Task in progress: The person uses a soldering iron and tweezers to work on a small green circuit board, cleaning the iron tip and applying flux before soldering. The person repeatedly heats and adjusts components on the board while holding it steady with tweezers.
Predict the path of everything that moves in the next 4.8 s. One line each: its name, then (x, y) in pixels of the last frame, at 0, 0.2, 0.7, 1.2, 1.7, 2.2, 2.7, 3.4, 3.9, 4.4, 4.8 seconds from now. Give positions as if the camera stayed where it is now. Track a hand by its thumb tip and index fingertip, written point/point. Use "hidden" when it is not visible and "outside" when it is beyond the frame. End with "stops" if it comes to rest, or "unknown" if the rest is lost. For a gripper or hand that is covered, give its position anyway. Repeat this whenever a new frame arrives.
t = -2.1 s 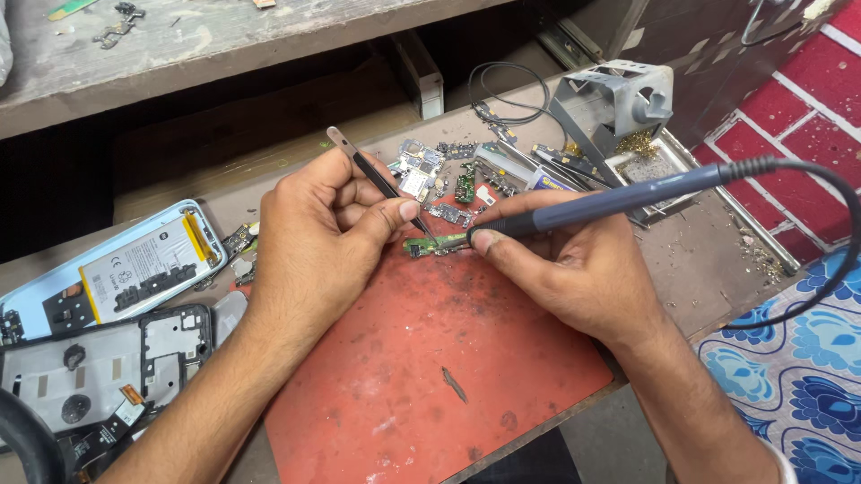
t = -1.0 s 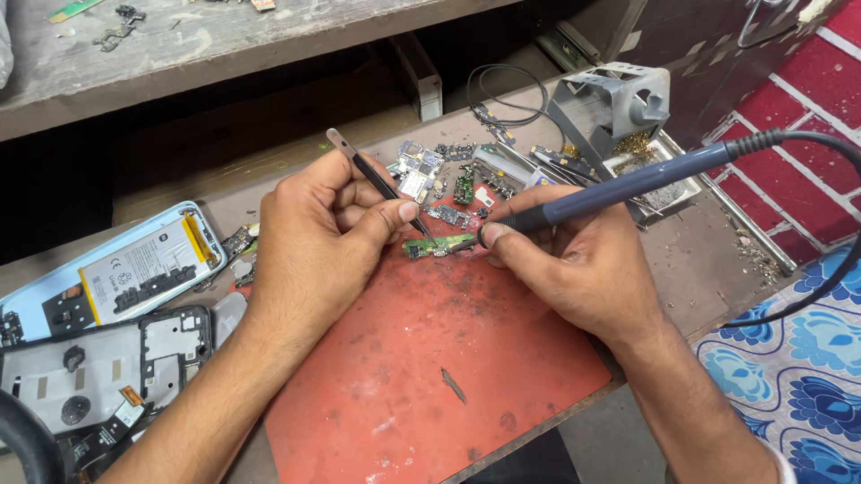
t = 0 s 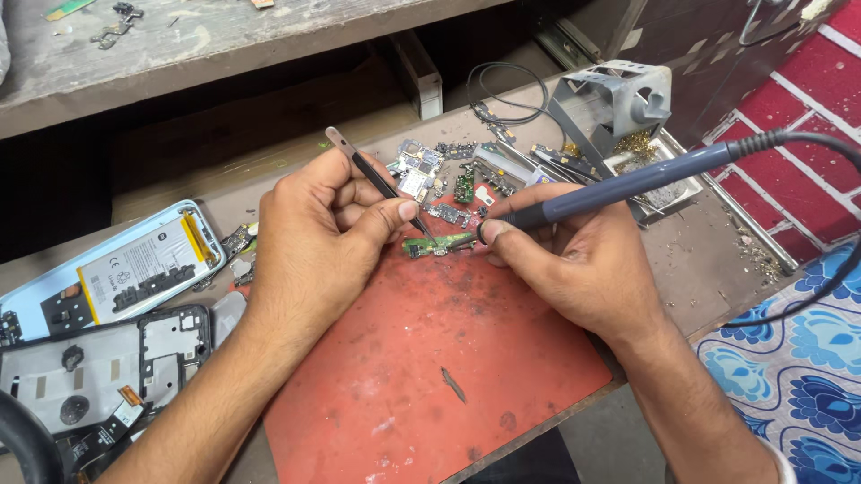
blue-grey soldering iron: (596, 196) (597, 196) (595, 197) (617, 201) (688, 183) (816, 197) (805, 200) (857, 231) (829, 217) (812, 214) (801, 210)
black-grip metal tweezers: (379, 181) (380, 183) (378, 183) (386, 182) (394, 161) (531, 183) (550, 185) (574, 187) stops
flux paste syringe: (518, 168) (518, 168) (518, 168) (518, 168) (518, 168) (518, 168) (594, 201) (593, 171) (489, 227) (532, 155) (545, 149)
left hand: (406, 202)/(393, 194) (408, 204)/(391, 195) (408, 204)/(394, 198) (412, 201)/(398, 195) (414, 177)/(417, 162) (503, 204)/(525, 181) (547, 205)/(582, 203) (557, 145)/(594, 131) (443, 220)/(458, 207) (532, 152)/(569, 55) (552, 181)/(570, 17)
right hand: (494, 228)/(489, 220) (494, 231)/(492, 223) (493, 229)/(491, 224) (507, 221)/(505, 206) (600, 167)/(580, 154) (749, 146)/(721, 133) (734, 154)/(711, 139) (843, 158)/(807, 138) (785, 152)/(754, 145) (759, 155)/(739, 137) (739, 151)/(716, 140)

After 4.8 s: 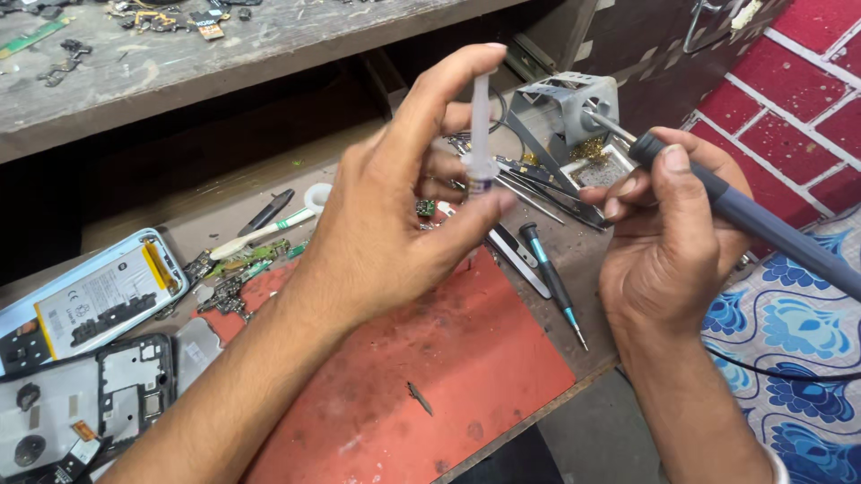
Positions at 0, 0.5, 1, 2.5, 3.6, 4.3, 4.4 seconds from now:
blue-grey soldering iron: (737, 208) (638, 201) (561, 233) (556, 235) (553, 237) (538, 252) (544, 251)
flux paste syringe: (482, 164) (316, 150) (287, 175) stops
left hand: (496, 194)/(492, 38) (345, 185)/(223, 19) (322, 204)/(205, 78) (321, 201)/(204, 77) stops
right hand: (677, 155)/(657, 145) (530, 192)/(522, 174) (461, 227)/(456, 215) (458, 231)/(452, 218) (460, 229)/(453, 212) (447, 236)/(441, 218) (452, 234)/(444, 219)

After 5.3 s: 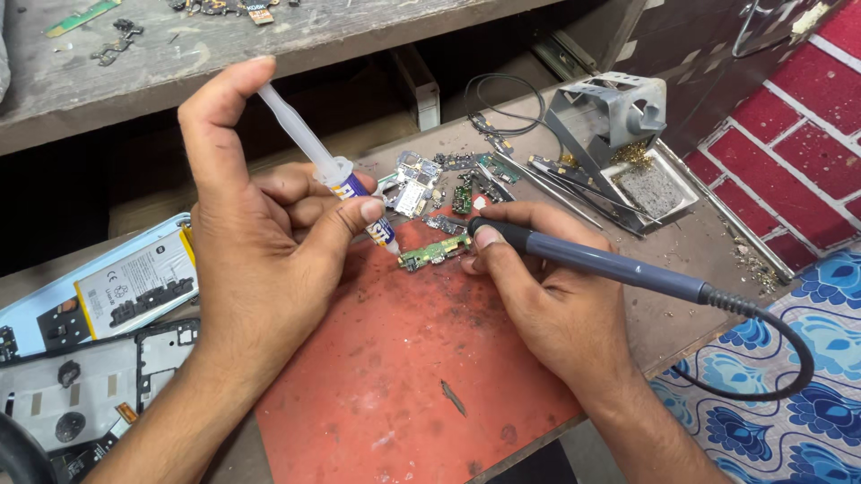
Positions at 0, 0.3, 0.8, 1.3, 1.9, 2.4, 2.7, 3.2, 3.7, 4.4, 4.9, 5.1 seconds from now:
blue-grey soldering iron: (574, 257) (581, 252) (608, 246) (608, 246) (614, 246) (855, 245) outside outside (825, 268) (612, 257) (603, 260) (601, 255)
black-grip metal tweezers: (545, 188) (545, 188) (545, 188) (545, 188) (545, 188) (545, 188) (545, 188) (528, 176) (511, 164) (387, 190) (392, 197) (392, 197)
flux paste syringe: (334, 171) (322, 161) (375, 166) (387, 165) (345, 147) (572, 138) (608, 208) (576, 212) stops
left hand: (365, 200)/(259, 72) (355, 192)/(236, 57) (403, 194)/(310, 74) (407, 193)/(325, 66) (373, 173)/(265, 33) (492, 173)/(555, 111) (558, 185)/(612, 188) (509, 193)/(535, 202) (438, 177)/(460, 160) (411, 229)/(403, 216) (415, 232)/(413, 216) (416, 232)/(411, 221)
right hand: (487, 236)/(478, 216) (491, 230)/(482, 216) (519, 219)/(507, 206) (517, 218)/(504, 207) (528, 215)/(512, 203) (835, 181)/(788, 154) outside/(856, 165) (849, 208)/(798, 167) (774, 204)/(726, 181) (501, 246)/(500, 234) (494, 255)/(494, 246) (494, 255)/(494, 250)

